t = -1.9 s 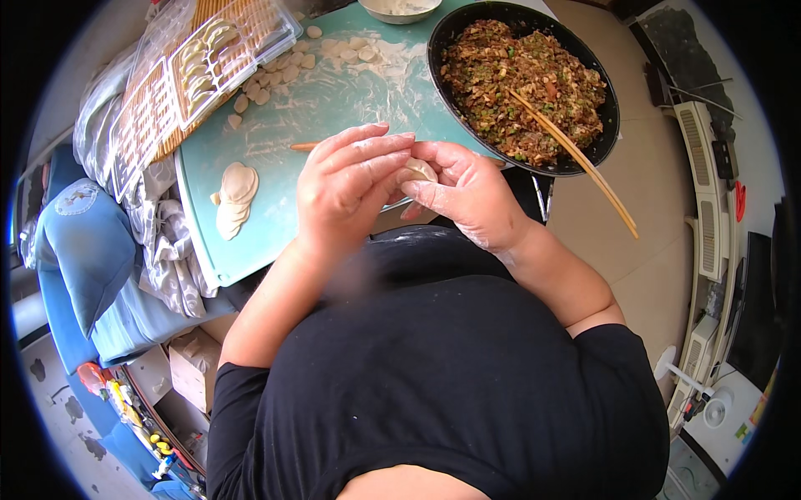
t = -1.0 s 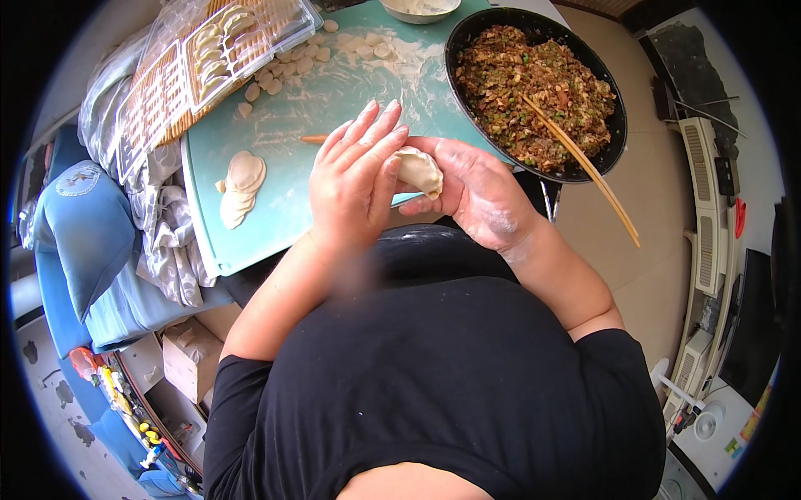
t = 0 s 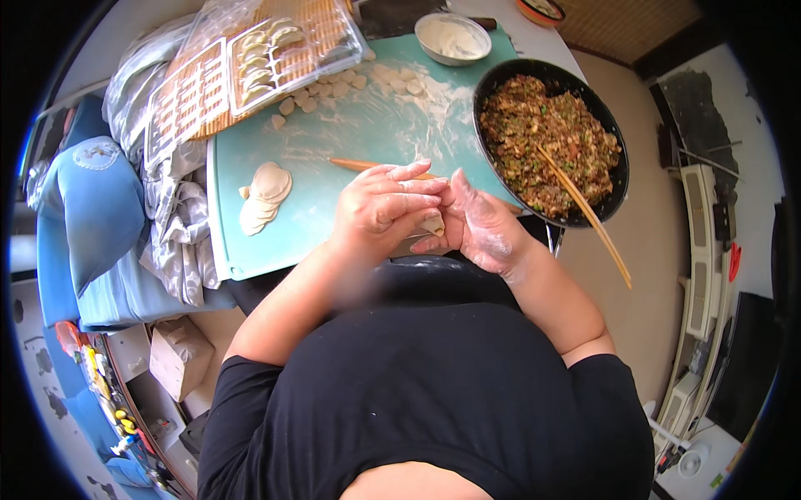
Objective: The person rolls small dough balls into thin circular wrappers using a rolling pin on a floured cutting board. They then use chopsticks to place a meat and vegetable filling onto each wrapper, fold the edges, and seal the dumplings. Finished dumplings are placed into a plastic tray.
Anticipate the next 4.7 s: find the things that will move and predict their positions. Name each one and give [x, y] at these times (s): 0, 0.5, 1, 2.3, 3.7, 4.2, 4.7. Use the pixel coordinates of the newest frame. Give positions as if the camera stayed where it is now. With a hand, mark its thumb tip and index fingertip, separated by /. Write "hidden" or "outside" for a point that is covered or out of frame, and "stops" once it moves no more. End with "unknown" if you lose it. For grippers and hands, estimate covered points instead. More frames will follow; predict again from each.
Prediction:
sealed crescent dumpling: [429, 222] [361, 92] [298, 39] [297, 46] [290, 48] stops
round dumpling wrapper: [272, 181] [272, 181] [272, 181] [272, 181] [343, 163] [399, 179] [434, 180]
left hand: [423, 212]/[431, 202] [335, 191]/[343, 181] [313, 205]/[319, 196] [306, 203]/[305, 197] [321, 150]/[327, 149] [401, 167]/[408, 165] [434, 170]/[444, 167]
right hand: [452, 175]/[406, 191] [353, 111]/[349, 85] [298, 44]/[293, 34] [295, 34]/[290, 31] [398, 172]/[394, 164] [482, 185]/[479, 180] [612, 230]/[608, 218]

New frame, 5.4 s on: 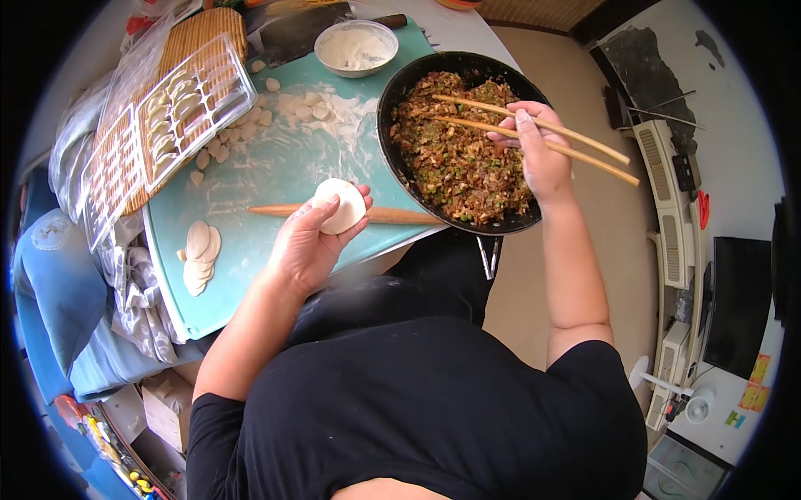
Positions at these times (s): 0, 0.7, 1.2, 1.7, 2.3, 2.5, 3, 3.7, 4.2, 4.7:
round dumpling wrapper: [338, 206] [330, 212] [339, 191] [346, 163] [355, 176] [357, 177] [375, 170] [371, 172] [378, 188] [382, 193]
pair of wooden chopsticks: [537, 132] [489, 108] [493, 132] [492, 132] [495, 154] [499, 162] [511, 156] [520, 169] [507, 186] [495, 233]
left hand: [335, 196]/[349, 184] [323, 199]/[341, 191] [333, 177]/[349, 171] [340, 152]/[351, 147] [348, 165]/[361, 160] [353, 166]/[364, 161] [360, 156]/[378, 151] [347, 160]/[369, 152] [354, 175]/[377, 171] [357, 177]/[383, 173]
right hand: [520, 114]/[508, 109] [461, 86]/[453, 96] [476, 110]/[461, 115] [471, 110]/[459, 115] [469, 132]/[462, 136] [475, 140]/[465, 143] [518, 133]/[496, 143] [506, 148]/[491, 148] [489, 165]/[478, 164] [463, 210]/[464, 207]

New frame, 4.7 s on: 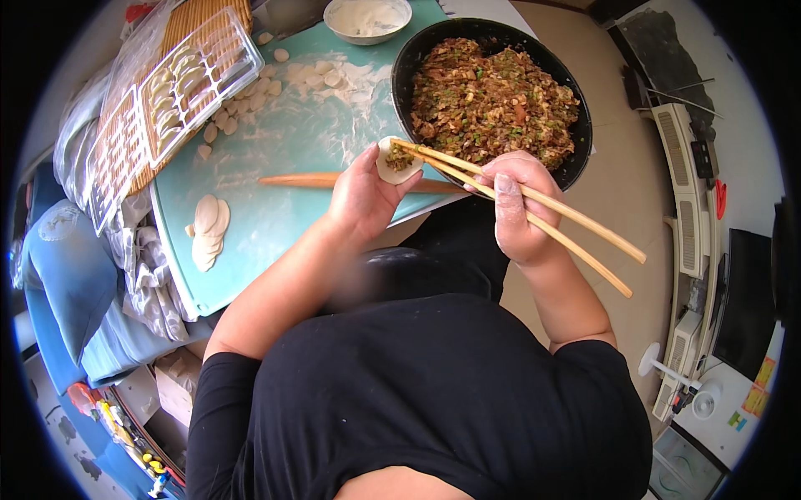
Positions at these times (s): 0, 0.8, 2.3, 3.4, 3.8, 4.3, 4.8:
pair of wooden chopsticks: [519, 201] [561, 150] [529, 148] [515, 146] [518, 138] [506, 138] [517, 135]
left hand: [371, 144]/[399, 140] [359, 141]/[392, 134] [364, 138]/[408, 134] [362, 140]/[405, 138] stops
right hand: [485, 175]/[486, 172] [562, 129]/[546, 127] [588, 130]/[560, 135] [563, 114]/[538, 126] [570, 110]/[544, 121] [560, 109]/[531, 118] [559, 95]/[534, 112]

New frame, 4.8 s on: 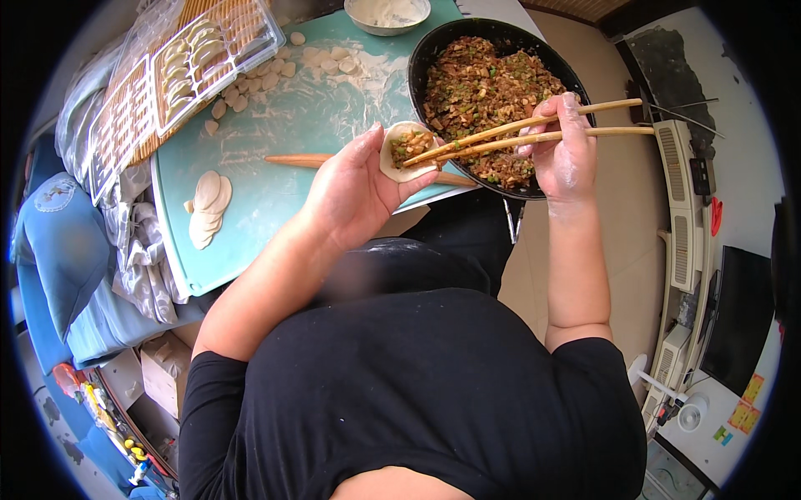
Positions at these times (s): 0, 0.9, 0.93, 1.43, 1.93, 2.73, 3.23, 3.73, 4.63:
round dumpling wrapper: [409, 151] [393, 133] [393, 132] [387, 133] [378, 137] [385, 151] [401, 166] [390, 174] [390, 193]
pair of wooden chopsticks: [528, 131] [525, 194] [519, 198] [485, 236] [516, 217] [554, 195] stops
left hand: [375, 122]/[421, 127] [354, 113]/[399, 107] [353, 113]/[399, 107] [351, 115]/[398, 108] [355, 119]/[386, 113] [362, 133]/[393, 129] [382, 141]/[416, 143] [377, 153]/[406, 147] [416, 209]/[415, 157]
right hand: [572, 96]/[547, 111] [564, 219]/[542, 187] [551, 228]/[534, 193] [470, 264]/[481, 230] [532, 245]/[526, 206] [561, 182]/[552, 212] [460, 215]/[466, 202] [420, 203]/[411, 194] [419, 195]/[418, 189]

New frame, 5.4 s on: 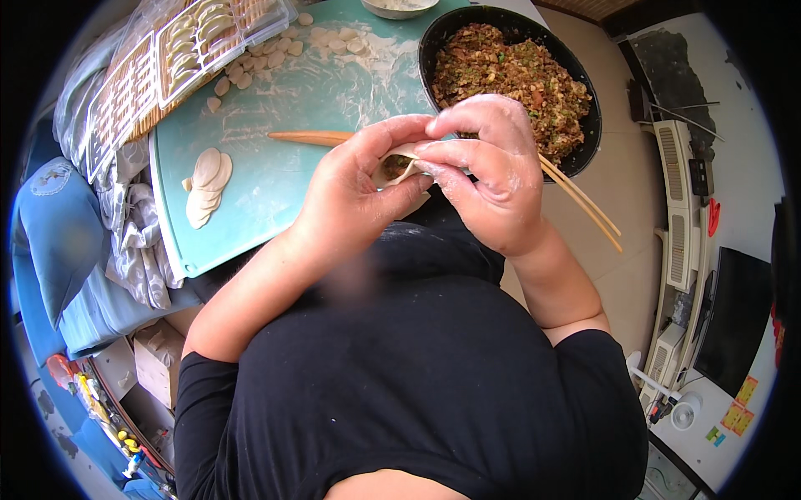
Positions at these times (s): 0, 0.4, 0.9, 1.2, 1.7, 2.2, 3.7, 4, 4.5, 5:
round dumpling wrapper: [400, 165] [399, 158] [395, 144] [394, 147] [392, 145] [391, 144] [387, 152] [387, 154] [389, 166] [400, 158]
left hand: [424, 181]/[423, 120] [414, 174]/[409, 130] [403, 169]/[399, 119] [405, 168]/[398, 115] [403, 170]/[399, 116] [401, 163]/[399, 115] [407, 169]/[401, 127] [410, 168]/[406, 130] [414, 179]/[409, 140] [415, 174]/[407, 138]
right hand: [434, 165]/[430, 152] [440, 154]/[433, 139] [459, 142]/[456, 141] [421, 168]/[435, 156] [436, 154]/[440, 144] [425, 153]/[428, 139] [417, 151]/[412, 134] [414, 157]/[414, 132] [417, 165]/[407, 146] [422, 162]/[426, 110]

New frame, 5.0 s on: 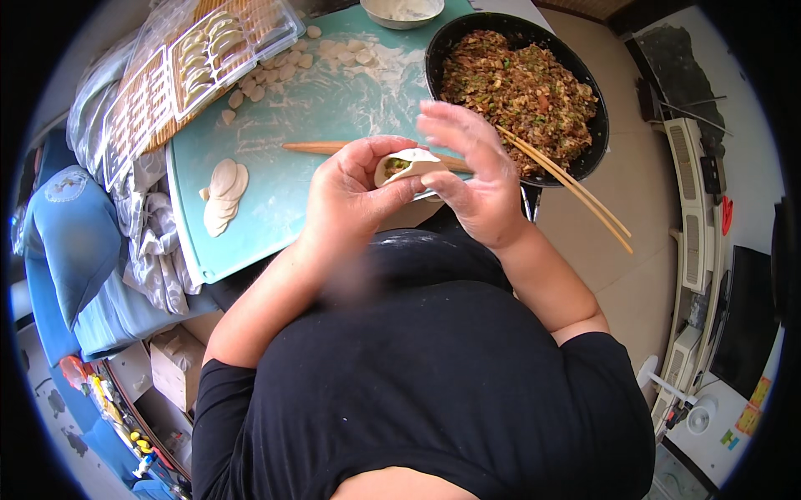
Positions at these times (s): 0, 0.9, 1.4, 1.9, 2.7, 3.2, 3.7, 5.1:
round dumpling wrapper: [408, 167] [413, 149] [410, 144] [411, 151] [408, 163] [412, 161] [410, 165] [401, 175]
left hand: [422, 182]/[414, 147] [384, 136]/[383, 129] [398, 160]/[386, 150] [388, 165]/[387, 154] [385, 163]/[387, 148] [406, 186]/[402, 151] [396, 177]/[393, 154] [375, 206]/[363, 124]
right hand: [428, 170]/[430, 120] [410, 167]/[402, 122] [406, 167]/[405, 124] [403, 170]/[407, 128] [405, 180]/[402, 155] [401, 176]/[400, 149] [401, 185]/[392, 148] [421, 153]/[383, 154]

